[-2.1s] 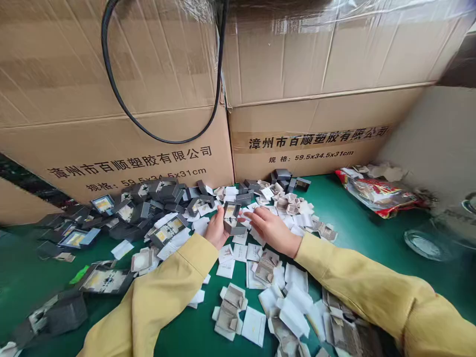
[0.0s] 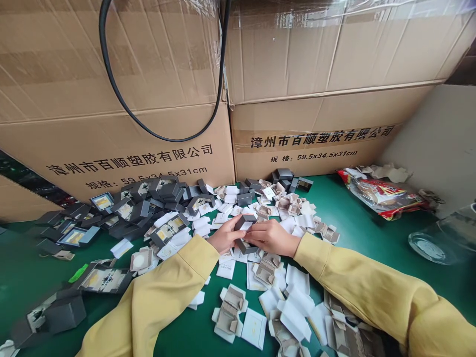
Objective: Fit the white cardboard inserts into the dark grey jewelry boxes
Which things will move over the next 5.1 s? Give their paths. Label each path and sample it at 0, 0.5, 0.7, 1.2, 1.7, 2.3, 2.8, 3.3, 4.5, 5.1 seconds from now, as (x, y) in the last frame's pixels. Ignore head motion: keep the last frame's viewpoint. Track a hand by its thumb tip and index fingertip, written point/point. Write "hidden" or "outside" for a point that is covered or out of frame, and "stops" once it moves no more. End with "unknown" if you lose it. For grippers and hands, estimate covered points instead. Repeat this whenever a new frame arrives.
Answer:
dark grey hinged jewelry box: (246, 235) (246, 234) (245, 233) (244, 230) (244, 230) (231, 220) (222, 218) (230, 221) (239, 226) (247, 232)
white folded cardboard insert: (248, 223) (248, 222) (247, 221) hidden hidden (227, 212) (222, 209) (229, 212) (236, 215) hidden
flat white cardboard insert: hidden hidden hidden hidden hidden hidden hidden hidden (255, 214) (246, 215)
left hand: (250, 232)/(253, 213) (248, 234)/(253, 216) (248, 227)/(251, 216) (244, 223)/(247, 213) (246, 225)/(248, 215) (232, 218)/(234, 209) (226, 215)/(232, 210) (233, 217)/(237, 210) (242, 218)/(242, 211) (242, 219)/(249, 213)
right hand: (249, 240)/(245, 241) (255, 237)/(244, 243) (256, 240)/(244, 245) (250, 231)/(244, 225) (250, 234)/(242, 230) (251, 227)/(246, 220) (246, 249)/(236, 241) (247, 234)/(248, 224) (258, 214)/(256, 212) (256, 222)/(253, 222)

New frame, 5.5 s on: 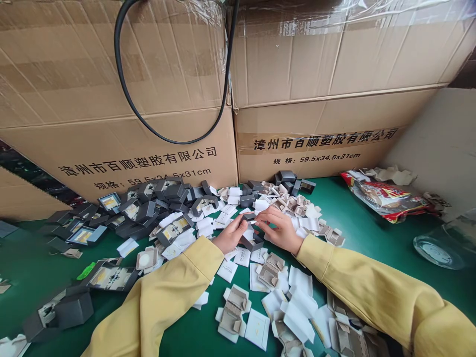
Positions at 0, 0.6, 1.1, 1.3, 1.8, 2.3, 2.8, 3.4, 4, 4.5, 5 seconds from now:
dark grey hinged jewelry box: (251, 234) (250, 236) (251, 238) (250, 240) (236, 225) (235, 224) (233, 225) (231, 221) (232, 226) (235, 232) (239, 231)
flat white cardboard insert: (250, 217) (250, 219) (251, 221) (251, 225) (234, 215) (235, 215) (235, 216) (233, 213) (234, 215) (238, 220) (240, 220)
left hand: (249, 221)/(254, 213) (251, 224)/(256, 215) (252, 229)/(257, 219) (255, 234)/(259, 226) (237, 211)/(243, 212) (236, 211)/(246, 211) (235, 210)/(248, 212) (231, 208)/(241, 211) (232, 209)/(242, 210) (238, 214)/(248, 215) (240, 215)/(250, 214)
right hand: (258, 223)/(256, 224) (257, 225)/(257, 228) (255, 225)/(258, 221) (255, 228)/(257, 225) (255, 227)/(248, 216) (260, 221)/(253, 219) (260, 220)/(250, 216) (255, 233)/(248, 232) (257, 222)/(255, 210) (256, 224)/(254, 212) (257, 223)/(254, 208)

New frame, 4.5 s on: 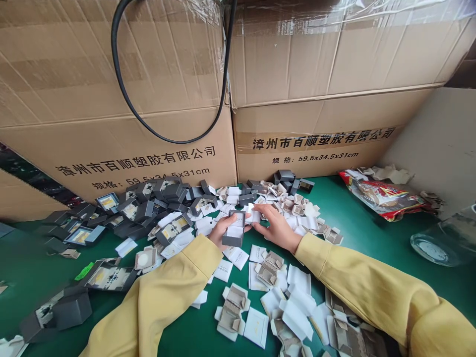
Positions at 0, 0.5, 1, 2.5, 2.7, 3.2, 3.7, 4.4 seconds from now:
left hand: (237, 213)/(247, 214) (239, 215)/(249, 213) (236, 211)/(247, 210) (239, 216)/(241, 205) (239, 216)/(241, 216) (243, 217)/(241, 217) (243, 218)/(240, 218) (246, 224)/(239, 218)
right hand: (255, 223)/(253, 211) (256, 222)/(252, 207) (255, 223)/(250, 211) (256, 223)/(251, 209) (257, 223)/(251, 209) (258, 221)/(253, 208) (253, 226)/(247, 213) (252, 236)/(248, 214)

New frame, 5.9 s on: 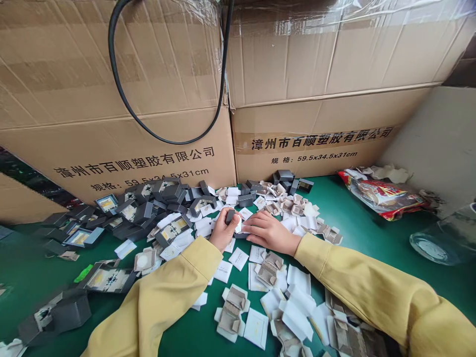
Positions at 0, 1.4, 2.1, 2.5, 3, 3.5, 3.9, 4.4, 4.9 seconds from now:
left hand: (236, 215)/(235, 215) (247, 224)/(243, 220) (250, 226)/(241, 220) (249, 227)/(243, 220) (247, 223)/(238, 218) (251, 226)/(241, 220) (250, 226)/(241, 220) (254, 231)/(245, 221) (252, 230)/(243, 221)
right hand: (249, 240)/(243, 232) (249, 254)/(246, 244) (244, 240)/(243, 227) (247, 240)/(245, 236) (245, 237)/(245, 228) (247, 237)/(247, 234) (245, 240)/(244, 233) (247, 240)/(249, 240) (245, 242)/(246, 236)

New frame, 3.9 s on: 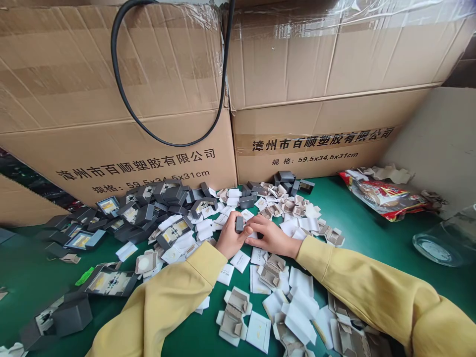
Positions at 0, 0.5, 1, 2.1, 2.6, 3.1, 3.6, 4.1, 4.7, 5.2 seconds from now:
left hand: (252, 227)/(243, 221) (255, 232)/(246, 223) (254, 231)/(244, 222) (252, 227)/(242, 221) (252, 228)/(243, 221) (250, 226)/(242, 221) (252, 229)/(244, 224) (245, 220)/(241, 221) (250, 227)/(242, 221) (257, 233)/(245, 223)
right hand: (246, 242)/(246, 235) (249, 242)/(250, 241) (247, 243)/(247, 238) (246, 244)/(245, 233) (247, 244)/(244, 235) (249, 246)/(248, 240) (248, 246)/(254, 246) (249, 247)/(241, 243) (247, 239)/(249, 231) (251, 241)/(249, 236)

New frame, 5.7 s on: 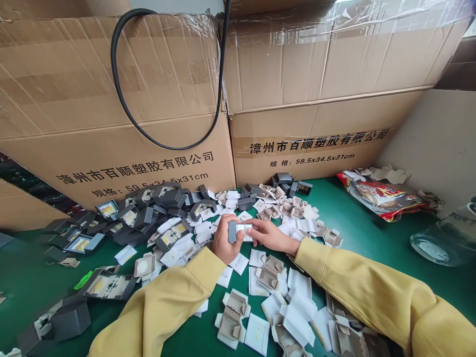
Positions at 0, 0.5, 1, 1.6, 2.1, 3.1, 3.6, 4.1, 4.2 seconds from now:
dark grey hinged jewelry box: (238, 232) (241, 226) (245, 227) (245, 223) (250, 228) (250, 231) (252, 228) (254, 221) (255, 222)
white folded cardboard insert: (245, 232) (248, 227) (251, 230) (251, 221) hidden hidden hidden hidden hidden
left hand: (243, 231)/(238, 223) (237, 226)/(240, 211) (237, 225)/(240, 217) (239, 225)/(238, 217) (251, 236)/(248, 225) (253, 238)/(252, 227) (248, 229)/(244, 225) (248, 232)/(246, 213) (248, 233)/(247, 213)
right hand: (247, 229)/(241, 226) (253, 224)/(252, 222) (247, 238)/(247, 220) (250, 225)/(250, 217) (251, 226)/(254, 224) (251, 230)/(250, 222) (249, 232)/(247, 225) (250, 232)/(251, 221) (251, 230)/(250, 222)

